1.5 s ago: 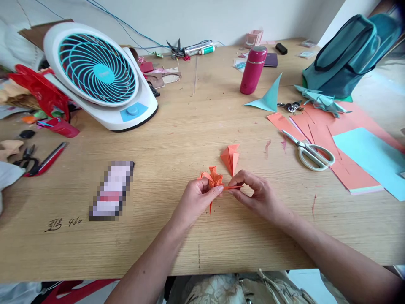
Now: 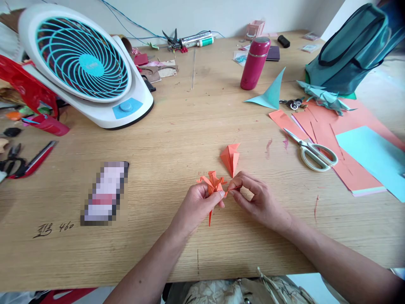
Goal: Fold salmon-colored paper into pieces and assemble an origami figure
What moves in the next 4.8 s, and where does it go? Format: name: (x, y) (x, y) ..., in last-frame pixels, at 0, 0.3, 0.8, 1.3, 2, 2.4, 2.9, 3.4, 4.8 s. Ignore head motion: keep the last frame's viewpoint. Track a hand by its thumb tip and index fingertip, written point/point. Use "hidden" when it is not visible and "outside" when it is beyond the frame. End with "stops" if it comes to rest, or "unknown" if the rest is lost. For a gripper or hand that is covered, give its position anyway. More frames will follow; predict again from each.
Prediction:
left hand: (226, 192)/(221, 204) (230, 192)/(225, 203) (229, 188)/(225, 196) (229, 187)/(226, 193) (231, 185)/(224, 193) (230, 184)/(223, 193) (232, 185)/(223, 192) (231, 187)/(226, 191) (233, 190)/(227, 195)

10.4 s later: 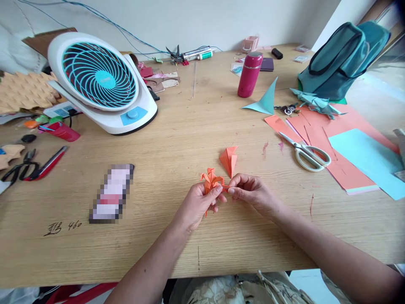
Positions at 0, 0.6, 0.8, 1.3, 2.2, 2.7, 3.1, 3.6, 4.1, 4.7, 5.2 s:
salmon origami figure with legs: (211, 181) (211, 183) (212, 183) (211, 184) (208, 180) (211, 178) (223, 188) (230, 184) (221, 182) (213, 180) (212, 185)
left hand: (229, 187)/(224, 193) (233, 191)/(228, 195) (234, 191)/(229, 195) (233, 190)/(227, 192) (227, 184)/(224, 196) (224, 181)/(229, 192) (237, 194)/(241, 216) (223, 183)/(227, 203) (224, 188)/(221, 186) (218, 182)/(214, 181) (216, 187)/(219, 184)
right hand: (228, 191)/(231, 192) (228, 189)/(232, 193) (228, 190)/(231, 192) (229, 187)/(232, 184) (234, 183)/(228, 186) (231, 180)/(226, 185) (228, 189)/(235, 208) (231, 186)/(232, 187) (232, 183)/(228, 189) (226, 192)/(227, 192) (225, 192)/(228, 194)

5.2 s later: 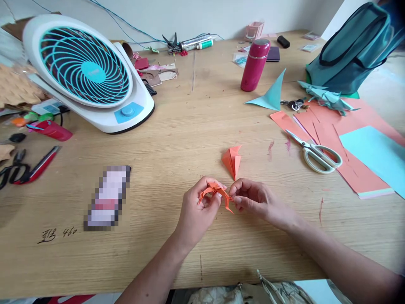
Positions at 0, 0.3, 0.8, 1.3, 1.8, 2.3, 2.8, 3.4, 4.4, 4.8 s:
salmon origami figure with legs: (215, 191) (217, 193) (216, 191) (219, 192) (223, 197) (217, 193) (217, 193) (218, 192) (217, 189) (219, 184)
left hand: (219, 193)/(223, 191) (221, 194)/(224, 194) (218, 192)/(219, 190) (227, 194)/(224, 194) (235, 203)/(236, 203) (233, 198)/(229, 207) (239, 200)/(231, 205) (236, 201)/(229, 200) (235, 195)/(233, 199) (232, 191)/(229, 191)
right hand: (230, 200)/(232, 199) (226, 199)/(233, 203) (240, 195)/(242, 201) (231, 199)/(232, 204) (232, 201)/(245, 209) (239, 200)/(233, 201) (238, 197)/(235, 199) (237, 198)/(234, 200) (241, 194)/(236, 199) (235, 197)/(235, 200)

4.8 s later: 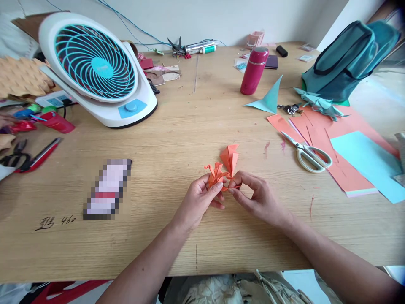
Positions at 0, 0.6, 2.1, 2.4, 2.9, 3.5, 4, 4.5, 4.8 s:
salmon origami figure with legs: (216, 177) (214, 181) (217, 184) (215, 185) (217, 191) (216, 196) (221, 198) (226, 200) (223, 194)
left hand: (228, 182)/(226, 184) (231, 191)/(225, 186) (231, 191)/(221, 189) (231, 190)/(220, 189) (233, 194)/(220, 191) (231, 193)/(220, 194) (226, 196)/(222, 194) (226, 195)/(227, 197) (227, 191)/(220, 192)
right hand: (231, 190)/(231, 192) (232, 191)/(231, 194) (233, 191)/(234, 197) (234, 193)/(234, 197) (236, 194)/(234, 195) (242, 195)/(236, 198) (234, 188)/(234, 194) (229, 191)/(232, 194) (228, 191)/(232, 191)

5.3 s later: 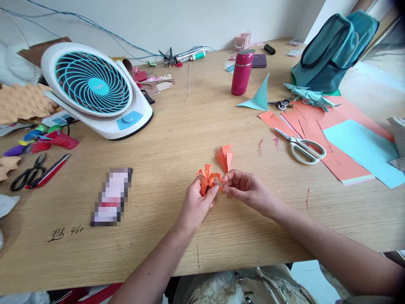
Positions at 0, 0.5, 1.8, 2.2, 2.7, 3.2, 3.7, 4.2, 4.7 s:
left hand: (224, 184)/(218, 181) (222, 185)/(217, 184) (220, 183)/(213, 186) (219, 183)/(214, 185) (219, 185)/(213, 184) (217, 183)/(212, 185) stops
right hand: (222, 192)/(223, 186) (225, 187)/(226, 184) (225, 189)/(226, 192) (223, 188)/(224, 192) (222, 190)/(225, 187) (225, 188)/(222, 185) (225, 187)/(219, 183) (227, 186)/(224, 176) (227, 187)/(224, 190)

